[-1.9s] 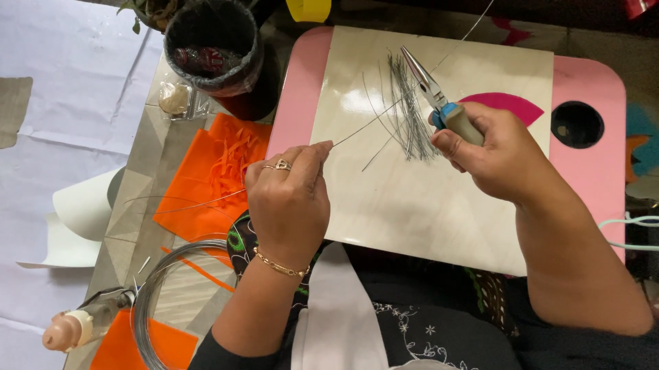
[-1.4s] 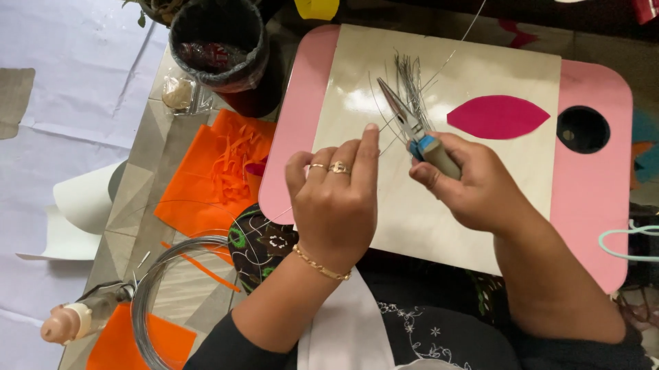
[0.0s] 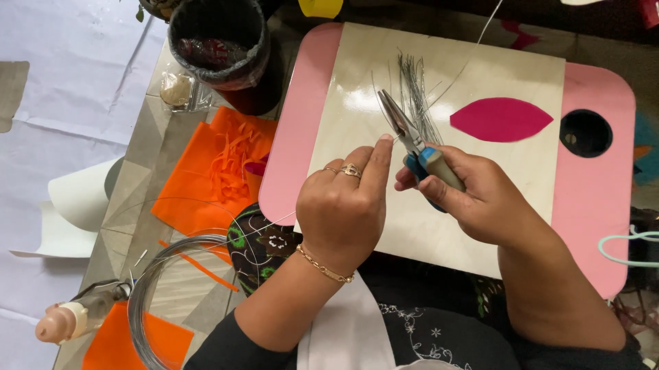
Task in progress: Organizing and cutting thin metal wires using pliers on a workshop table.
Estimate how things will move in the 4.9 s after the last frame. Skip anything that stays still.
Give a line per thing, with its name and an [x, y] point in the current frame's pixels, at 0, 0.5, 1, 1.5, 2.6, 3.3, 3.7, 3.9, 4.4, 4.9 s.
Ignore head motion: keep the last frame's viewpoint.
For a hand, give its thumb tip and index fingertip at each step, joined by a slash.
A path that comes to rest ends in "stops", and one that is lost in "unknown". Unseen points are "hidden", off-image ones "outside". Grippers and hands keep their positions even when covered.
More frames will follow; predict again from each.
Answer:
needle-nose pliers with blue-grey handles: [416, 147] [419, 148] [423, 150] [430, 151] [472, 132] [475, 136] [445, 156] [427, 166] [412, 184] [403, 193]
long thin metal wire strand: [396, 137] [398, 139] [400, 144] [399, 166] [427, 162] [429, 166] [406, 158] [401, 162] [396, 172] [389, 182]
left hand: [373, 157]/[386, 138] [377, 156]/[386, 140] [379, 156]/[387, 144] [471, 231]/[463, 208] [471, 257]/[472, 253] [467, 255]/[465, 253] [408, 178]/[394, 152] [401, 173]/[390, 146] [386, 182]/[384, 177] [379, 189]/[384, 188]
right hand: [420, 179]/[405, 174] [421, 180]/[411, 176] [413, 186]/[416, 169] [435, 186]/[422, 177] [482, 164]/[442, 163] [477, 174]/[443, 163] [433, 179]/[434, 172] [418, 191]/[426, 175] [401, 204]/[409, 186] [399, 214]/[409, 204]

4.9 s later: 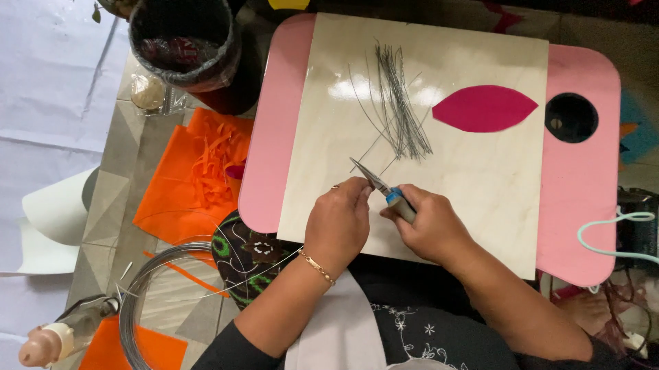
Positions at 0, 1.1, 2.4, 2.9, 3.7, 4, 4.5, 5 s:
needle-nose pliers with blue-grey handles: [389, 193] [398, 209] [484, 186] [483, 156] [483, 156] [483, 156] hidden hidden
long thin metal wire strand: [374, 182] [352, 172] [419, 126] [436, 179] [430, 189] [429, 188] [396, 193] [373, 179]
short cut piece of wire: hidden [402, 172] hidden hidden hidden hidden [426, 171] [400, 154]
left hand: [364, 191]/[369, 189] [339, 181]/[352, 178] [414, 126]/[432, 125] [430, 186]/[447, 192] [421, 194]/[437, 202] [418, 193]/[435, 203] [375, 210]/[385, 213] [359, 195]/[363, 201]
right hand: [387, 214]/[396, 203] [400, 232]/[402, 206] [467, 215]/[502, 181] [457, 177]/[443, 171] [439, 178]/[433, 187] [439, 172]/[435, 184] [460, 113]/[459, 123] [442, 91]/[438, 98]

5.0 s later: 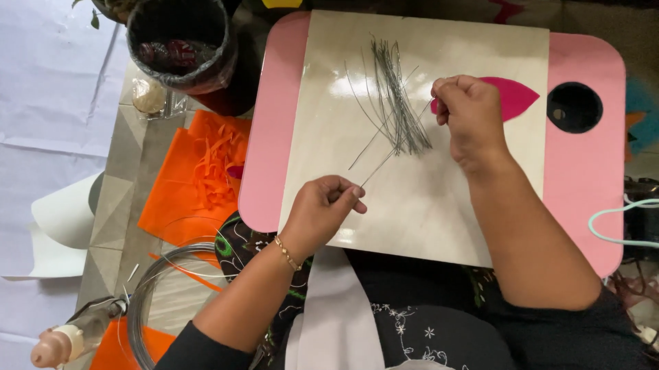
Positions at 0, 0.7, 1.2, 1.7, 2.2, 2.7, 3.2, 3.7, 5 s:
needle-nose pliers with blue-grey handles: hidden hidden hidden hidden [484, 185] [463, 184] [422, 196] [414, 196] [409, 204]
long thin metal wire strand: [371, 177] [364, 168] [363, 168] [363, 170] [358, 175] [383, 176] [390, 176] [395, 182] [396, 183]
short cut piece of wire: [395, 150] [388, 137] [388, 137] [386, 141] [374, 145] stops
left hand: [356, 193]/[361, 199] [353, 180]/[353, 184] [345, 182]/[347, 186] [344, 186]/[348, 191] [347, 188]/[350, 193] [368, 190]/[372, 196] [376, 191]/[382, 194] [385, 194]/[391, 197] [385, 194]/[389, 198]
right hand: [439, 85]/[435, 92] [429, 78]/[428, 87] [429, 77]/[429, 89] [421, 83]/[420, 91] [471, 199]/[508, 172] [496, 209]/[479, 208] [438, 237]/[421, 208] [439, 234]/[412, 201] [427, 242]/[433, 246]

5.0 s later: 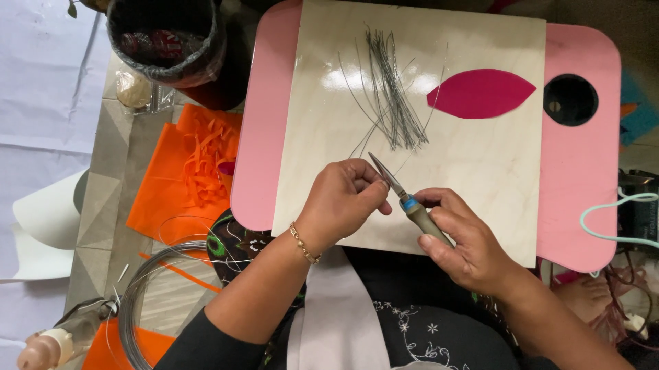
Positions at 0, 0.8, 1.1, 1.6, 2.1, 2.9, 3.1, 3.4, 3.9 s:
needle-nose pliers with blue-grey handles: [406, 199] [407, 201] [404, 198] [403, 195] [400, 192] [393, 177] [396, 173] [398, 178] [407, 195]
long thin metal wire strand: [392, 179] [393, 185] [389, 185] [379, 189] [373, 191] [372, 175] [372, 179] [375, 177] [382, 189]
left hand: [381, 190]/[385, 194] [385, 195]/[388, 198] [379, 196]/[382, 200] [371, 198]/[371, 203] [362, 199]/[362, 204] [362, 189]/[365, 196] [364, 189]/[367, 195] [366, 188]/[371, 196] [373, 197]/[375, 202]
right hand: [424, 238]/[429, 242] [409, 235]/[415, 182] [402, 226]/[407, 196] [399, 214]/[409, 206] [406, 210]/[408, 204] [404, 195]/[401, 189] [413, 186]/[415, 178] [403, 196]/[408, 205] [400, 210]/[410, 228]

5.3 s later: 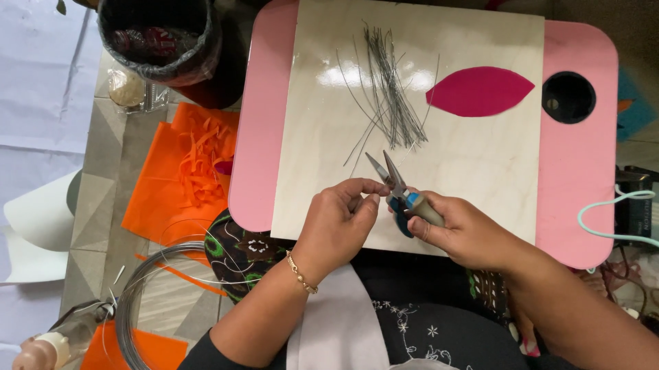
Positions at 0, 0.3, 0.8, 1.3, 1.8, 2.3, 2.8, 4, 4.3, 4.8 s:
needle-nose pliers with blue-grey handles: [404, 196] [405, 196] [405, 198] [406, 200] [407, 199] [406, 199] [406, 200] [390, 221] [388, 221] [394, 211]
long thin metal wire strand: [389, 192] [391, 191] [391, 193] [393, 195] [393, 194] [392, 194] [392, 193] [378, 206] stops
left hand: [369, 201]/[383, 197] [369, 201]/[383, 197] [372, 202]/[384, 198] [373, 205]/[386, 201] [373, 205]/[384, 201] [373, 205]/[385, 202] [373, 204]/[385, 201] [390, 216]/[376, 220] [391, 221]/[378, 230] [373, 215]/[376, 226]
right hand: [399, 216]/[396, 218] [401, 218]/[398, 215] [402, 220]/[395, 211] [401, 216]/[397, 222] [404, 221]/[402, 210] [403, 222]/[400, 201] [405, 224]/[400, 203] [375, 246]/[378, 224] [386, 244]/[387, 234] [397, 229]/[390, 223]

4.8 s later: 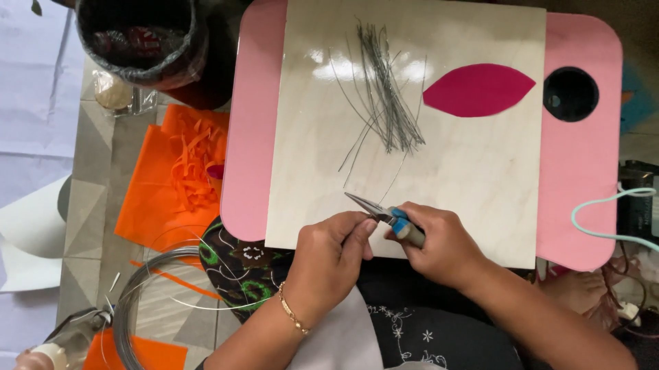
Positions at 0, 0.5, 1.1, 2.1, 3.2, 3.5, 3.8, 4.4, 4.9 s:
needle-nose pliers with blue-grey handles: [392, 218] [395, 214] [393, 219] [387, 241] [458, 202] stops
long thin metal wire strand: [375, 214] [375, 206] [344, 140] [411, 87] [413, 140] [413, 149] [415, 149] [414, 153] [376, 164]
left hand: [370, 224]/[374, 235] [368, 218]/[361, 238] [336, 135]/[349, 143] [408, 85]/[430, 104] [403, 147]/[422, 143] [407, 162]/[421, 159] [408, 162]/[422, 158] [406, 162]/[418, 169] [355, 182]/[362, 186]
right hand: [395, 236]/[388, 230] [401, 231]/[395, 225] [408, 242]/[397, 232] [385, 261]/[392, 265] [449, 145]/[444, 131] [421, 140]/[415, 134] [423, 143]/[417, 129] [421, 151]/[412, 145] [436, 99]/[433, 106]

